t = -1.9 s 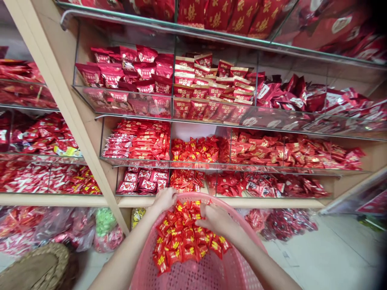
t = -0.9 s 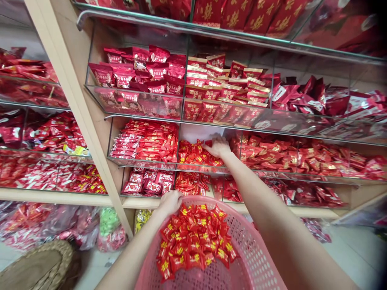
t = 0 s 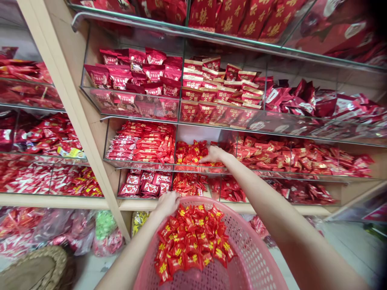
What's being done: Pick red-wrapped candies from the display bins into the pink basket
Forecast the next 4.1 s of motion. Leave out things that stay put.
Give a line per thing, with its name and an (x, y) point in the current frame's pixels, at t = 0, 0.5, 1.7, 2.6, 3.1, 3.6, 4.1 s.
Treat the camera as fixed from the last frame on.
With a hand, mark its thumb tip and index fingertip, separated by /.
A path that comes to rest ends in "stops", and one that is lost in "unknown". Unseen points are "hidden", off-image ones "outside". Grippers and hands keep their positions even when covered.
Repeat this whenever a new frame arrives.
pink plastic basket: (204, 258) (206, 259) (206, 259) (206, 265) (206, 264) (204, 266) (204, 267)
handful of red-and-yellow wrapped candies: hidden (207, 154) (216, 144) (161, 267) (157, 269) (177, 238) (174, 282)
right hand: (200, 162)/(205, 150) (202, 163)/(203, 151) (215, 131)/(214, 132) (157, 279)/(153, 264) (153, 278)/(151, 263) (172, 246)/(169, 232) outside/(174, 279)

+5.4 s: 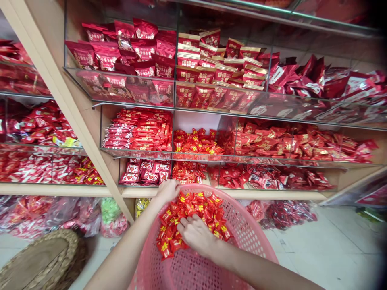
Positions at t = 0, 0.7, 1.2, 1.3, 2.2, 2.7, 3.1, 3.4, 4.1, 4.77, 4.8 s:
pink plastic basket: (203, 246) (201, 245) (201, 246) (201, 246) (200, 244) (200, 242) (200, 241) (203, 240) (203, 235) (203, 232) (203, 232)
handful of red-and-yellow wrapped candies: hidden (191, 223) (190, 219) (191, 217) (178, 214) hidden hidden hidden hidden hidden hidden
right hand: (183, 233)/(181, 231) (182, 213)/(180, 209) (184, 207)/(178, 209) (184, 208)/(179, 210) (176, 224)/(169, 206) (169, 220)/(165, 222) (170, 221)/(165, 220) (186, 182)/(184, 184) (196, 151)/(207, 141) (204, 148)/(210, 145) (204, 147)/(210, 145)

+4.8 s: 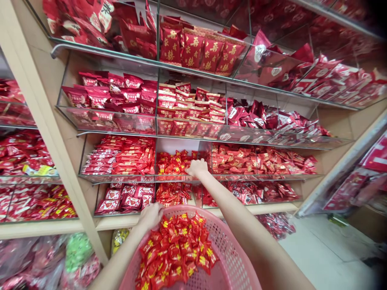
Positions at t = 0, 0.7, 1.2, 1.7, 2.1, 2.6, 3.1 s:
pink plastic basket: (189, 261) (187, 258) (188, 258) (185, 264) (184, 258) (187, 244) (186, 231)
handful of red-and-yellow wrapped candies: hidden (188, 168) (194, 157) (176, 205) hidden hidden hidden
left hand: (162, 210)/(164, 211) (162, 209)/(164, 211) (163, 210)/(164, 211) (164, 206)/(163, 212) (164, 199)/(161, 214) (164, 199)/(161, 213) (161, 198)/(163, 206)
right hand: (186, 169)/(192, 166) (187, 169)/(190, 166) (190, 158)/(195, 158) (173, 210)/(172, 202) (161, 233)/(161, 224) (153, 240)/(156, 226) (146, 237)/(148, 227)

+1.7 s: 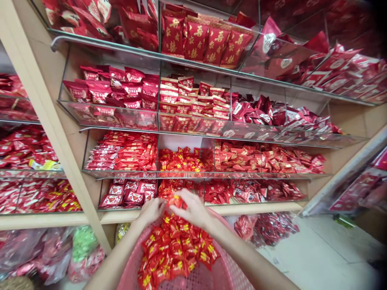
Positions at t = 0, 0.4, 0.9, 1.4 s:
pink plastic basket: (186, 259) (185, 254) (188, 241) (187, 228)
left hand: (166, 202)/(165, 209) (166, 196)/(163, 210) (165, 195)/(163, 209) (163, 194)/(165, 202)
right hand: (174, 207)/(174, 198) (162, 228)/(163, 220) (155, 235)/(158, 222) (148, 232)/(151, 223)

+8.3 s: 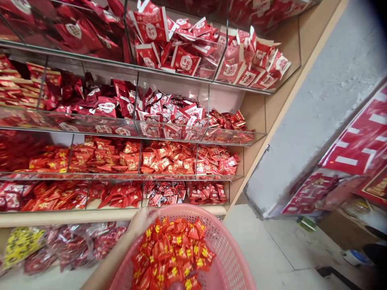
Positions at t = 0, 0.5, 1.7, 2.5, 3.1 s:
pink plastic basket: (183, 259) (192, 275) (187, 271) stops
left hand: (159, 212)/(160, 213) (168, 214)/(166, 215) (163, 216)/(161, 215) stops

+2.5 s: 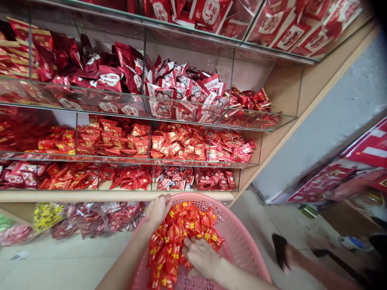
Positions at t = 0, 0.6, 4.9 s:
pink plastic basket: (198, 250) (196, 248) (210, 226)
left hand: (173, 199)/(171, 196) (173, 199)/(172, 196) (165, 226)/(166, 217)
right hand: (189, 275)/(187, 254) (194, 261)/(190, 259) (224, 193)/(228, 194)

